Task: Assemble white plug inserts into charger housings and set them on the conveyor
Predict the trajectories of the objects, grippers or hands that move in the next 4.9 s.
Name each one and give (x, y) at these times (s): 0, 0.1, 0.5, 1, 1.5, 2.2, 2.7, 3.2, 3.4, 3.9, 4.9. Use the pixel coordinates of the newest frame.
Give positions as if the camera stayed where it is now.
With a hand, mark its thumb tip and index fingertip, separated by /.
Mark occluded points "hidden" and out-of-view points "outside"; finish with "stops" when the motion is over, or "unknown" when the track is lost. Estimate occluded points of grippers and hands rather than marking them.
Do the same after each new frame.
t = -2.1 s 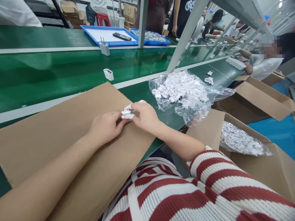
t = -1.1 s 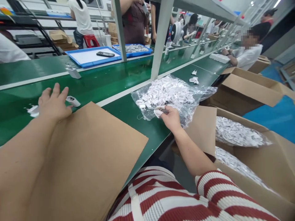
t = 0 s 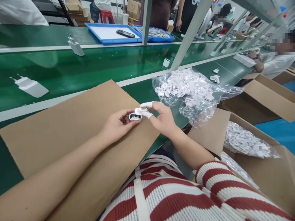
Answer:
white charger housing: (135, 117) (133, 118) (132, 117) (135, 115) (144, 119) (122, 107) (70, 78) (6, 86) stops
white plug insert: (139, 111) (133, 114) (133, 115) (135, 113) (145, 114) (120, 103) (63, 71) outside stops
left hand: (140, 121)/(137, 113) (140, 121)/(137, 113) (140, 121)/(137, 114) (138, 121)/(132, 123) (136, 120)/(127, 123) (118, 102)/(112, 100) (77, 81)/(65, 79) (69, 81)/(30, 61) (69, 83)/(33, 59) (72, 84)/(43, 61) (94, 76)/(94, 66)
right hand: (146, 112)/(140, 109) (143, 114)/(135, 112) (145, 118)/(136, 116) (142, 116)/(135, 116) (142, 117)/(135, 114) (169, 107)/(168, 98) (183, 92)/(183, 89) (163, 87)/(166, 81) (166, 95)/(163, 87) (161, 104)/(156, 101) (143, 132)/(134, 130)

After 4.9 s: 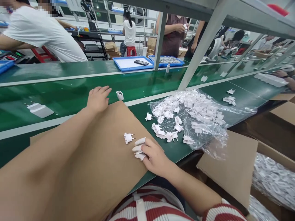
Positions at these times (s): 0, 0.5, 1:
white charger housing: (120, 95) (127, 106) (109, 153)
white plug insert: (139, 151) (146, 138) (140, 143)
left hand: (109, 97)/(111, 90) (121, 103)/(114, 99) (124, 148)/(125, 139)
right hand: (140, 155)/(130, 152) (142, 146)/(142, 137) (143, 147)/(143, 141)

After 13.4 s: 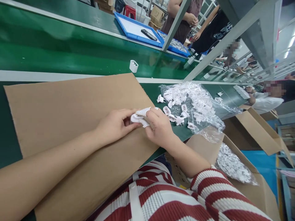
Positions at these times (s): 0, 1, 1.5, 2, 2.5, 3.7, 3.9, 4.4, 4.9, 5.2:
white charger housing: (136, 119) (132, 80) (116, 63) (89, 35) (89, 35) hidden hidden hidden hidden hidden
white plug insert: (138, 115) (136, 73) (119, 50) hidden hidden hidden hidden hidden hidden hidden
white charger housing: (134, 66) (134, 66) (134, 66) (142, 90) (149, 111) (149, 114) (148, 113) (147, 112) stops
white plug insert: hidden hidden (161, 102) (163, 101) (157, 115) (145, 110) (144, 110) stops
left hand: (141, 123)/(139, 119) (121, 87)/(109, 84) (97, 54)/(68, 17) unknown
right hand: (148, 122)/(140, 119) (162, 105)/(158, 95) (168, 108)/(161, 102) (170, 107)/(165, 98) (159, 118)/(160, 106) (156, 115)/(148, 110) (155, 116)/(147, 113) (154, 114)/(145, 112) (151, 112)/(143, 111) (152, 112)/(144, 110)

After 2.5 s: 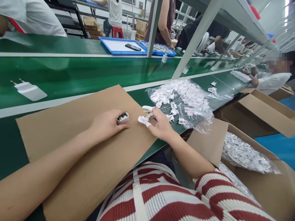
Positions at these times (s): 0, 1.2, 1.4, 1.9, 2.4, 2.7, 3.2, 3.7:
white charger housing: (123, 118) (121, 121) (119, 121) (120, 119) (127, 118) (128, 118) (123, 113) (71, 85)
white plug insert: (143, 119) (130, 117) (129, 117) (130, 117) (131, 117) (131, 117) (123, 110) (66, 83)
left hand: (130, 124)/(127, 116) (134, 124)/(132, 122) (134, 124)/(131, 123) (134, 123)/(130, 125) (132, 122)/(129, 125) (132, 122)/(129, 125) (127, 115)/(124, 112) (83, 82)/(68, 87)
right hand: (142, 122)/(142, 110) (139, 119)/(131, 116) (139, 120)/(131, 119) (138, 119)/(129, 119) (134, 118)/(128, 118) (135, 117)/(129, 117) (147, 118)/(141, 110) (157, 122)/(154, 121)

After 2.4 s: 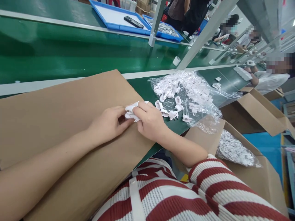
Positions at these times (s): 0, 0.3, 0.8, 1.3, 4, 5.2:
white charger housing: (130, 115) (131, 114) (124, 108) (45, 59) hidden hidden
white plug insert: (131, 111) (131, 111) (122, 103) (38, 54) hidden hidden
white plug insert: hidden hidden hidden (158, 108) (159, 114) (161, 117)
left hand: (133, 118)/(129, 121) (133, 117)/(129, 120) (126, 108)/(122, 104) (66, 59)/(43, 64) (145, 161)/(136, 145) unknown
right hand: (136, 113)/(128, 113) (138, 112)/(129, 112) (152, 115)/(146, 104) (160, 118)/(156, 116) (165, 118)/(160, 112) (165, 121)/(161, 119)

